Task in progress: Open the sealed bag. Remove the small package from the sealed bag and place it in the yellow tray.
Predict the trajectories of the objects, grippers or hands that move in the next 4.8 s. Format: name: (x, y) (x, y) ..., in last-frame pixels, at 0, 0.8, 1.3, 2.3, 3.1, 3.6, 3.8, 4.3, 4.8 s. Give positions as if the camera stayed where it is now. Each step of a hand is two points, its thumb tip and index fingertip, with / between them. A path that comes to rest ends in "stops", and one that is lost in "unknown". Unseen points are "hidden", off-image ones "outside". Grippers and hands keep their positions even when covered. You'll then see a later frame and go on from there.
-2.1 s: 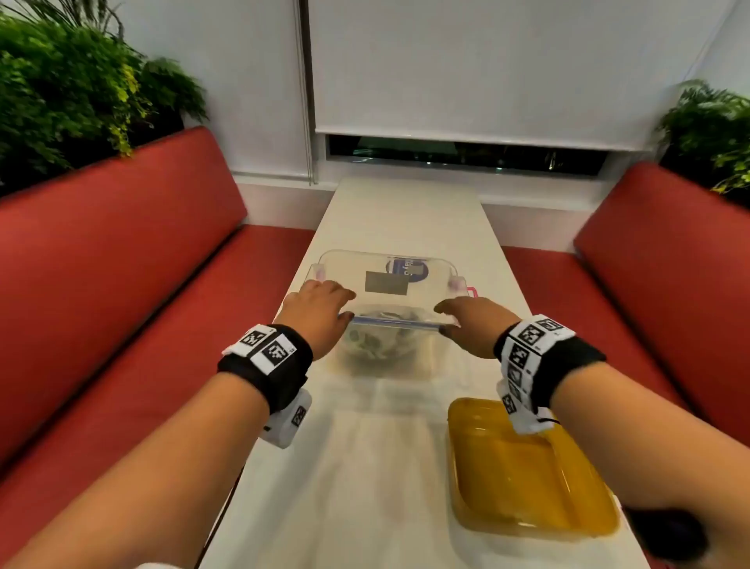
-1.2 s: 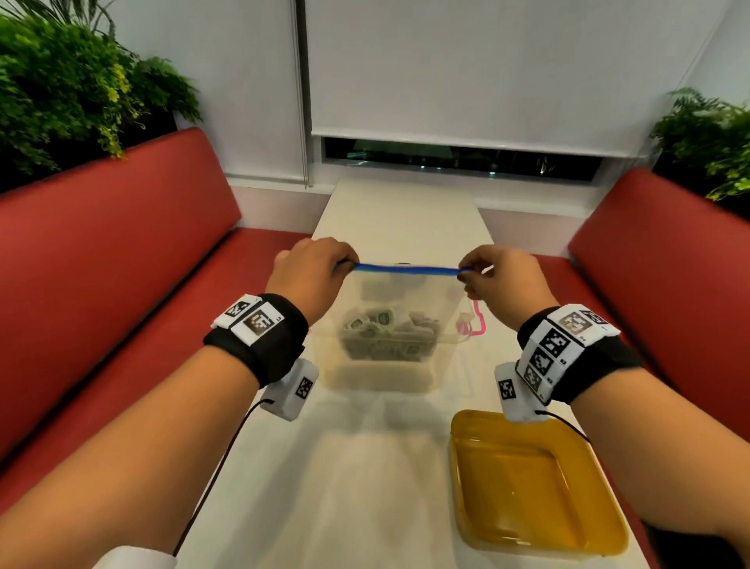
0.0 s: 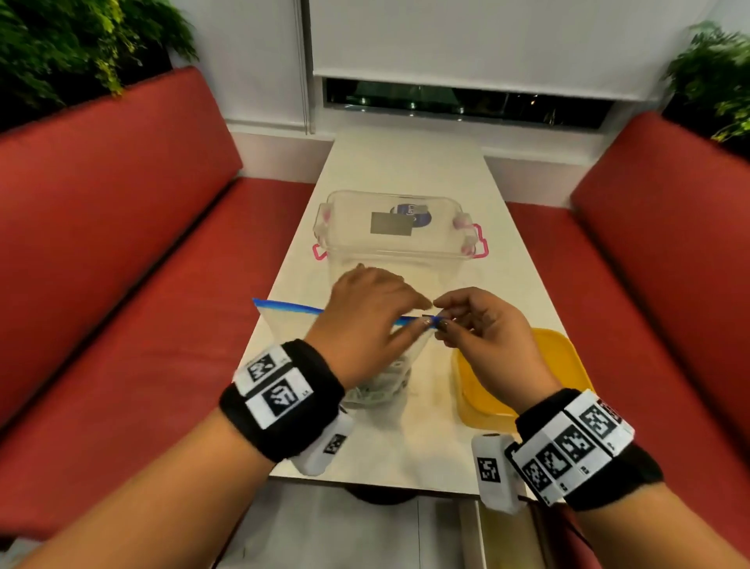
clear zip bag with blue seal: (369, 370) (363, 357) (350, 371) (365, 381) (364, 365) (368, 378) stops
left hand: (432, 320)/(427, 310) (296, 302)/(292, 306) (313, 341)/(307, 346) (375, 312)/(375, 327) (353, 321)/(353, 319) (354, 372)/(363, 336) (348, 389)/(366, 332) (350, 390)/(358, 335) (356, 396)/(363, 339)
right hand: (445, 323)/(434, 306) (465, 312)/(448, 307) (410, 307)/(421, 328) (387, 325)/(383, 332) (384, 348)/(373, 346) (387, 402)/(376, 336) (379, 411)/(370, 335) (382, 386)/(361, 361) (381, 383)/(378, 382)

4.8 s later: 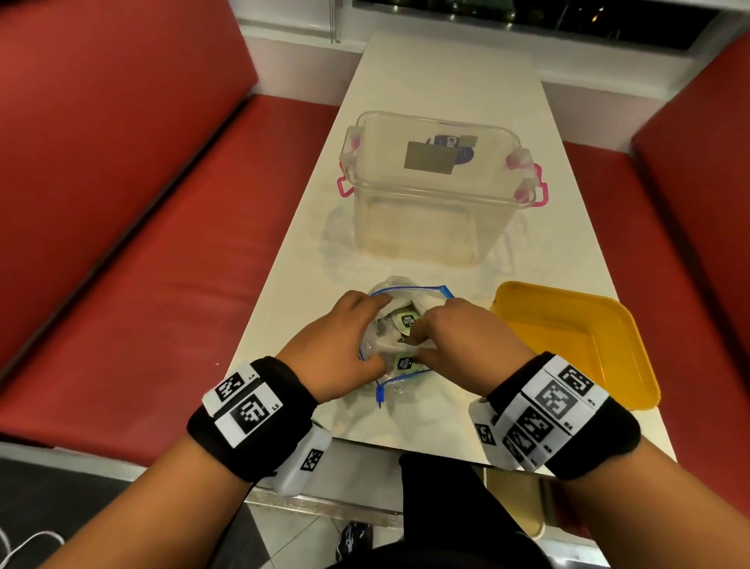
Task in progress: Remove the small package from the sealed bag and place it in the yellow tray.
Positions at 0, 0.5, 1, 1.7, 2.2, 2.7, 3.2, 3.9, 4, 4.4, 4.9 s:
clear zip bag with blue seal: (396, 343) (425, 305) stops
tea bag with green tag: hidden (451, 305) (493, 279) (532, 268) (551, 269) (540, 286) (534, 304) (516, 312) (515, 312) (527, 309) (527, 309)
tea bag with green tag: hidden hidden hidden hidden hidden hidden hidden hidden hidden (484, 298) (516, 277)
left hand: (384, 359)/(393, 295) (459, 326)/(445, 258) (491, 303)/(492, 293) (496, 282)/(513, 288) (473, 281)/(508, 268) (517, 296)/(522, 295) (516, 331)/(497, 325) (514, 334)/(497, 330) (513, 332)/(498, 328) (480, 300)/(495, 270) (509, 290)/(502, 278)
right hand: (412, 346)/(408, 344) (466, 303)/(466, 302) (511, 264)/(503, 262) (556, 265)/(524, 244) (557, 255)/(551, 253) (551, 267)/(546, 267) (541, 287)/(539, 286) (525, 294)/(520, 294) (521, 296)/(521, 293) (515, 279)/(521, 282) (540, 270)/(539, 265)

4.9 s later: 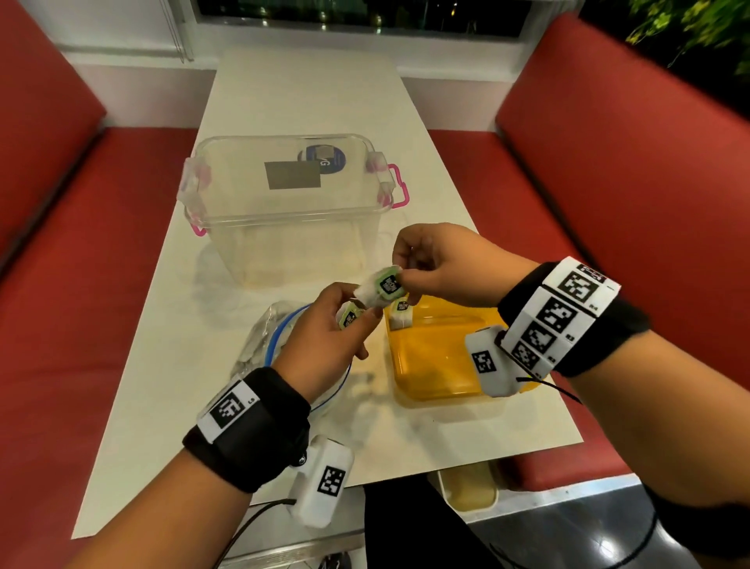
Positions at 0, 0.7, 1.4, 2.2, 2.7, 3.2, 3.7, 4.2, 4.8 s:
tea bag with green tag: (381, 287) (373, 279) (389, 283) (400, 314) stops
tea bag with green tag: (349, 314) (346, 310) (362, 307) (374, 330) (374, 321) (404, 305) (393, 284) (384, 287) (408, 322)
left hand: (376, 303)/(370, 291) (375, 300)/(374, 300) (387, 303)/(386, 300) (398, 339)/(385, 326) (397, 329)/(380, 295) (387, 324)/(393, 318) (386, 314)/(387, 303) (374, 282)/(380, 282) (396, 336)/(384, 326)
right hand: (398, 276)/(397, 272) (386, 297)/(388, 281) (392, 277)/(391, 263) (406, 306)/(408, 307) (385, 299)/(383, 297) (411, 279)/(407, 279) (401, 298)/(400, 284) (391, 300)/(393, 278) (418, 309)/(418, 309)

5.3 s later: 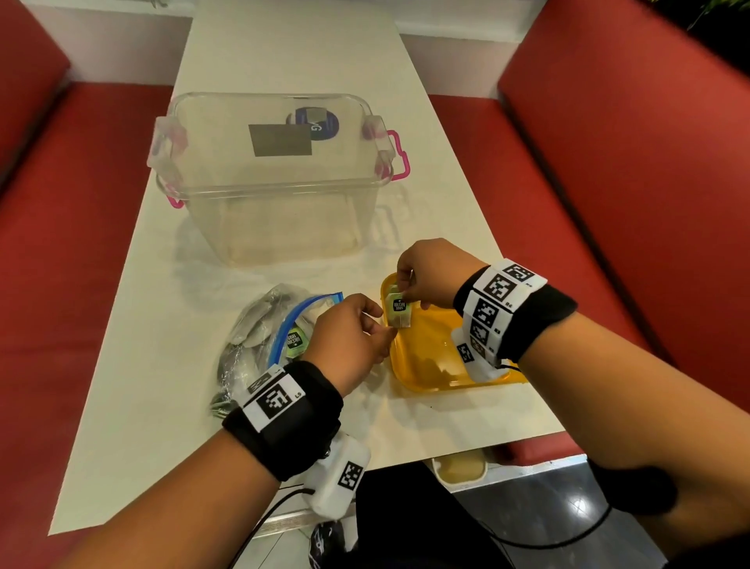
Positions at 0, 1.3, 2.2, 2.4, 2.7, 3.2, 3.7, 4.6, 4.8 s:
clear zip bag with blue seal: (267, 344) (274, 374) (254, 340) stops
bunch of green-tagged tea bags: hidden hidden (294, 292) (291, 287) (276, 295) (291, 306) (298, 294) (347, 301) (349, 299)
tea bag with green tag: hidden hidden hidden hidden hidden (333, 267) (341, 272) (396, 283) (400, 280)
left hand: (392, 322)/(382, 313) (248, 379)/(251, 308) (220, 267)/(251, 275) (247, 248)/(273, 248) (281, 268)/(279, 243) (297, 292)/(302, 261) (330, 279)/(331, 280) (374, 296)/(381, 287) (376, 294)/(384, 286)
right hand: (403, 291)/(404, 290) (294, 332)/(281, 322) (324, 297)/(315, 313) (314, 295)/(305, 309) (281, 333)/(271, 285) (354, 278)/(342, 253) (359, 287)/(357, 256) (419, 264)/(411, 265) (420, 261)/(416, 258)

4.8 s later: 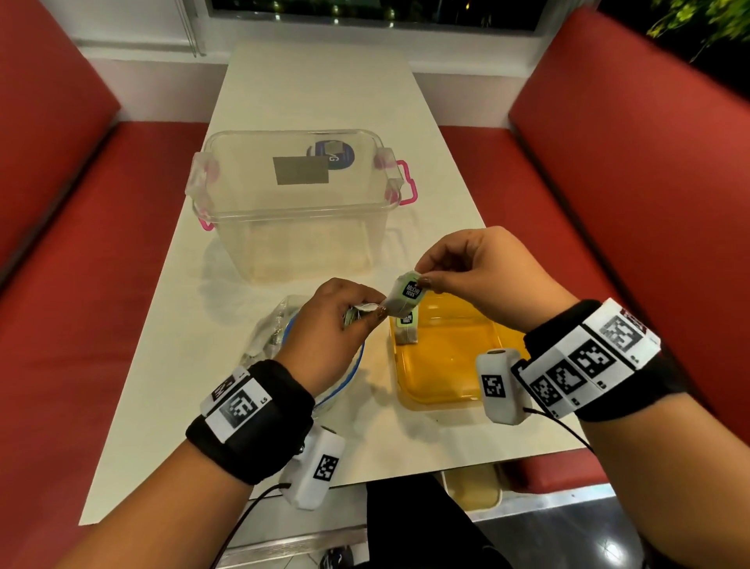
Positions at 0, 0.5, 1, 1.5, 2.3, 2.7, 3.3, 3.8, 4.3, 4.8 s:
bunch of green-tagged tea bags: (357, 312) (338, 310) (327, 314) (345, 318) (349, 319) (341, 320) (332, 325) (346, 336) (337, 336) (326, 331)
tea bag with green tag: (404, 294) (418, 327) (406, 331) (403, 334) (403, 334) (403, 334) hidden hidden hidden hidden
tea bag with green tag: hidden hidden hidden (350, 305) (399, 308) (422, 337) (408, 340) (405, 340) stops
tea bag with green tag: hidden hidden hidden hidden hidden hidden hidden (354, 321) (362, 303) (375, 297)
left hand: (382, 308)/(389, 300) (360, 302)/(353, 282) (351, 306)/(342, 288) (372, 315)/(365, 299) (375, 308)/(378, 307) (361, 305)/(359, 287) (352, 307)/(349, 290) (335, 280)/(363, 290) (334, 294)/(360, 304) (349, 300)/(353, 290)
right hand: (422, 277)/(418, 274) (420, 311)/(418, 310) (408, 308)/(406, 304) (355, 302)/(358, 304) (417, 298)/(417, 292) (423, 319)/(421, 317) (409, 312)/(406, 308) (347, 339)/(355, 318) (388, 285)/(377, 285) (399, 276)/(391, 267)

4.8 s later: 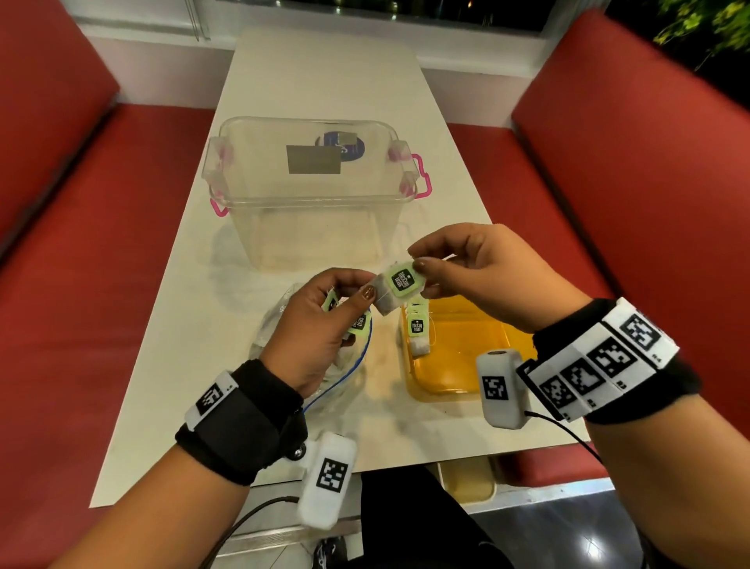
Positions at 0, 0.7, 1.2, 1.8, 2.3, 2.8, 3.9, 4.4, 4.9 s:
bunch of green-tagged tea bags: (346, 319) (384, 333) (387, 338) (375, 332) (370, 322) (365, 312) (380, 311) (385, 336) (386, 337)
tea bag with green tag: (397, 286) (430, 333) (418, 340) (422, 347) (422, 347) (422, 347) (422, 347) (422, 347) hidden
tea bag with green tag: hidden hidden hidden (386, 321) (399, 319) (404, 311) (432, 296) (433, 349) (423, 352)
left hand: (369, 290)/(374, 279) (412, 332)/(400, 335) (412, 339)/(401, 341) (371, 285)/(392, 307) (372, 289)/(388, 300) (390, 300)/(389, 307) (411, 306)/(411, 297) (414, 340)/(401, 337) (414, 341)/(403, 338)
right hand: (421, 266)/(412, 258) (441, 312)/(441, 314) (423, 319)/(424, 321) (388, 317)/(401, 318) (408, 312)/(403, 299) (404, 308)/(401, 297) (445, 287)/(438, 288) (432, 338)/(432, 338) (425, 356)/(425, 347)

